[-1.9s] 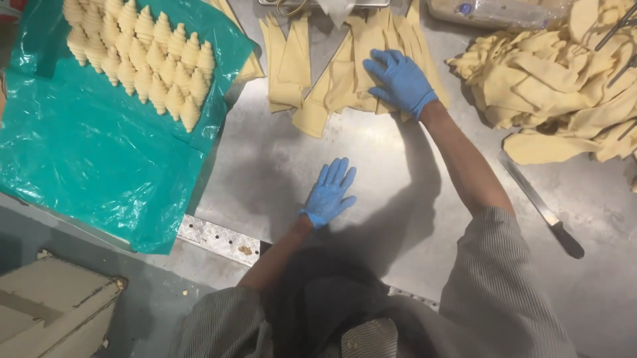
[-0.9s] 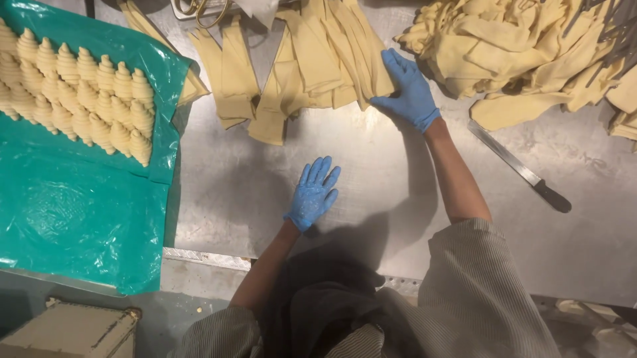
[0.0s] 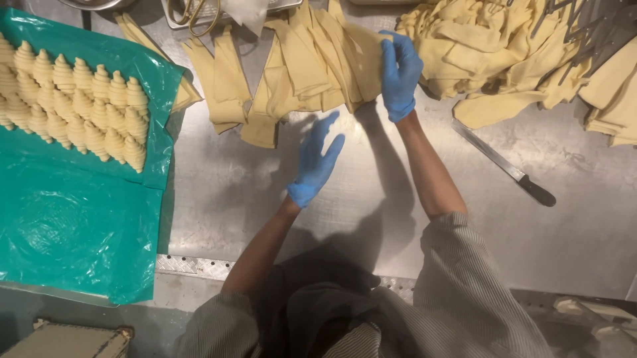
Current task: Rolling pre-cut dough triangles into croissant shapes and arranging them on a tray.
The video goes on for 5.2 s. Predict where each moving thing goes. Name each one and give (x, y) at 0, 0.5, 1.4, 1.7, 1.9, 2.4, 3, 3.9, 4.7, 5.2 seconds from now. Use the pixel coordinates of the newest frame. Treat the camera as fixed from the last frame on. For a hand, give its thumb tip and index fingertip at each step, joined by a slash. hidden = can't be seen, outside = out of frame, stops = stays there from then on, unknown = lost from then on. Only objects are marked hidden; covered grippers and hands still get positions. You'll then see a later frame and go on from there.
dough triangle for croissant: (366, 62) (340, 152) (341, 229) (366, 233) (380, 233) (379, 233) (376, 241) (367, 232) (272, 220) (298, 221)
dough triangle for croissant: hidden hidden hidden hidden (392, 235) (391, 237) (389, 244) (382, 238) (357, 175) (337, 122)
left hand: (343, 137)/(335, 112) (333, 176)/(338, 155) (329, 235)/(343, 236) (365, 242)/(370, 232) (376, 243)/(381, 238) (384, 257)/(384, 244) (379, 258)/(381, 245) (361, 240)/(365, 229) (242, 246)/(247, 234) (279, 241)/(279, 225)
right hand: (387, 43)/(380, 40) (339, 172)/(344, 158) (341, 247)/(345, 244) (373, 254)/(376, 251) (394, 252)/(396, 247) (391, 256)/(395, 252) (391, 264)/(392, 262) (387, 247)/(385, 240) unknown

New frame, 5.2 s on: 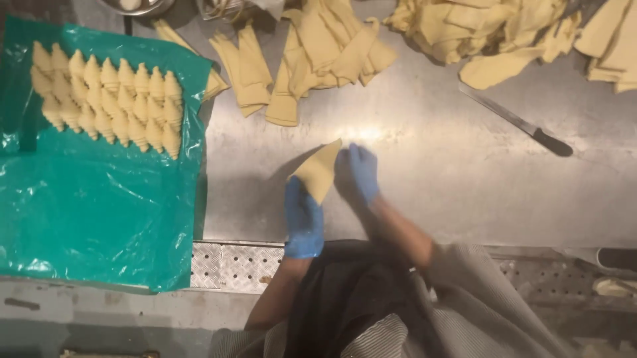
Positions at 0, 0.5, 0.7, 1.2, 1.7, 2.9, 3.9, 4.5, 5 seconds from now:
dough triangle for croissant: (318, 171) (377, 170) (370, 177) (356, 197) (357, 182) (355, 160) (354, 202) (353, 196) (353, 195)
left hand: (303, 183)/(301, 171) (367, 193)/(364, 182) (360, 202)/(356, 195) (374, 243)/(363, 218) (378, 240)/(364, 208) (377, 236)/(364, 204) (353, 259)/(337, 228) (351, 257)/(349, 228) (352, 252)/(352, 225)
right hand: (346, 143)/(339, 148) (388, 148)/(375, 143) (378, 154)/(370, 150) (356, 173)/(352, 176) (357, 140)/(350, 142) (350, 67)/(345, 74) (360, 253)/(371, 227) (351, 252)/(355, 227) (351, 249)/(353, 224)

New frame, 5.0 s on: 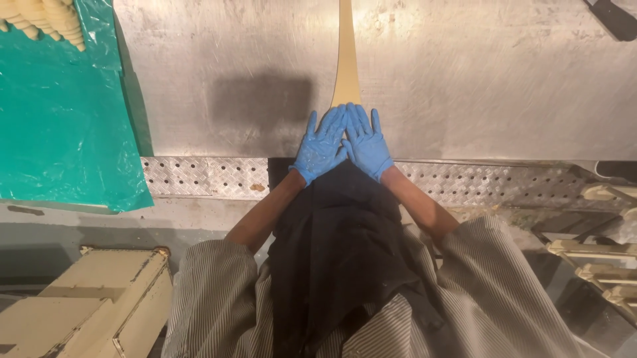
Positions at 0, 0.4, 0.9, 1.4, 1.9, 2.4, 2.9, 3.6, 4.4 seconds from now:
dough triangle for croissant: (346, 72) (344, 72) (346, 69) (346, 76) (346, 72) (342, 65) (343, 55) (374, 62) (407, 115)
left hand: (345, 145)/(345, 112) (344, 138)/(344, 108) (344, 121)/(345, 94) (339, 113)/(341, 100) (343, 107)/(344, 95) (340, 97)/(341, 81) (341, 84)/(340, 64) (367, 67)/(372, 46) (402, 127)/(412, 104)
right hand: (344, 141)/(346, 111) (343, 136)/(348, 105) (351, 115)/(353, 95) (353, 115)/(354, 105) (350, 107)/(350, 96) (345, 99)/(346, 83) (342, 86)/(345, 65) (377, 79)/(383, 60) (420, 128)/(433, 122)

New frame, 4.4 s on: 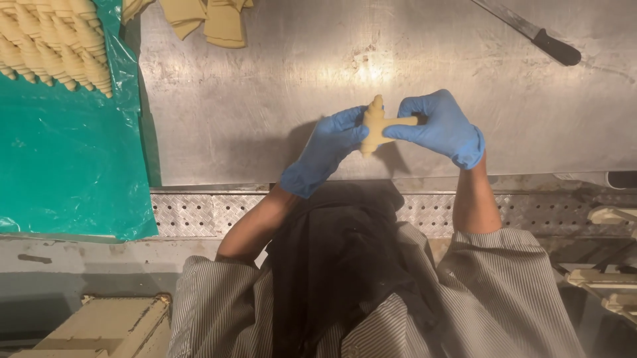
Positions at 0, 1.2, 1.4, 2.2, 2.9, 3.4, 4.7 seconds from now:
dough triangle for croissant: (375, 125) (384, 132) (387, 133) (387, 132) (388, 135) (388, 137) (367, 124)
left hand: (367, 132)/(377, 114) (380, 139)/(387, 117) (382, 142)/(390, 122) (382, 143)/(396, 128) (385, 147)/(398, 131) (387, 148)/(401, 128) (365, 140)/(371, 108)
right hand: (385, 133)/(398, 129) (392, 138)/(410, 130) (392, 140)/(411, 130) (396, 142)/(411, 135) (401, 143)/(415, 136) (404, 139)/(418, 138) (383, 130)/(387, 129)

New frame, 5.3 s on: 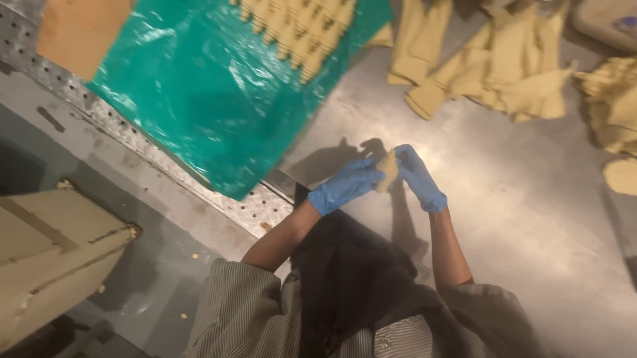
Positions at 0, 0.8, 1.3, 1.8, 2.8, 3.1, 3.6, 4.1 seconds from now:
dough triangle for croissant: (387, 170) outside outside hidden hidden hidden hidden hidden
dough triangle for croissant: (532, 93) (532, 93) (532, 93) (513, 100) (448, 249) (437, 253) (434, 245) (441, 240)
left hand: (379, 175)/(387, 169) outside outside (373, 163)/(377, 150) (432, 258)/(434, 250) (426, 267)/(423, 248) (424, 295)/(432, 268) (421, 289)/(433, 262)
right hand: (391, 166)/(390, 156) (375, 120)/(373, 116) (471, 159)/(476, 158) (490, 109)/(489, 122) (445, 274)/(447, 271) (456, 243)/(436, 238) (440, 232)/(432, 230) (462, 219)/(454, 218)

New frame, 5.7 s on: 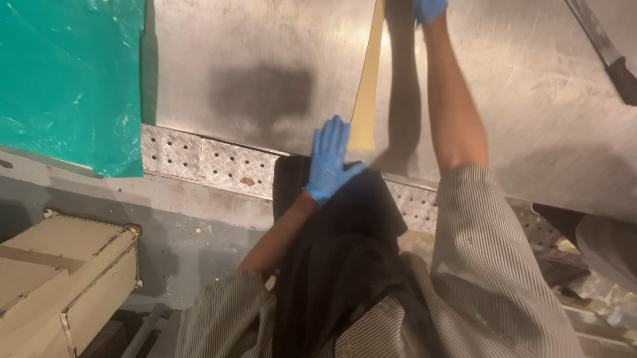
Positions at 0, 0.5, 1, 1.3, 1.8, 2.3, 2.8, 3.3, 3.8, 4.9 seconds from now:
dough triangle for croissant: hidden (359, 102) (356, 107) (355, 102) (354, 99) (355, 103) (352, 105) (352, 99) (353, 95) (376, 153)
left hand: (364, 163)/(344, 122) (352, 178)/(339, 140) (342, 186)/(347, 154) (344, 179)/(348, 145) (349, 178)/(347, 136) (344, 147)/(348, 131) (343, 135)/(349, 128) (343, 132)/(351, 118) (347, 125)/(352, 106) (368, 169)/(378, 147)

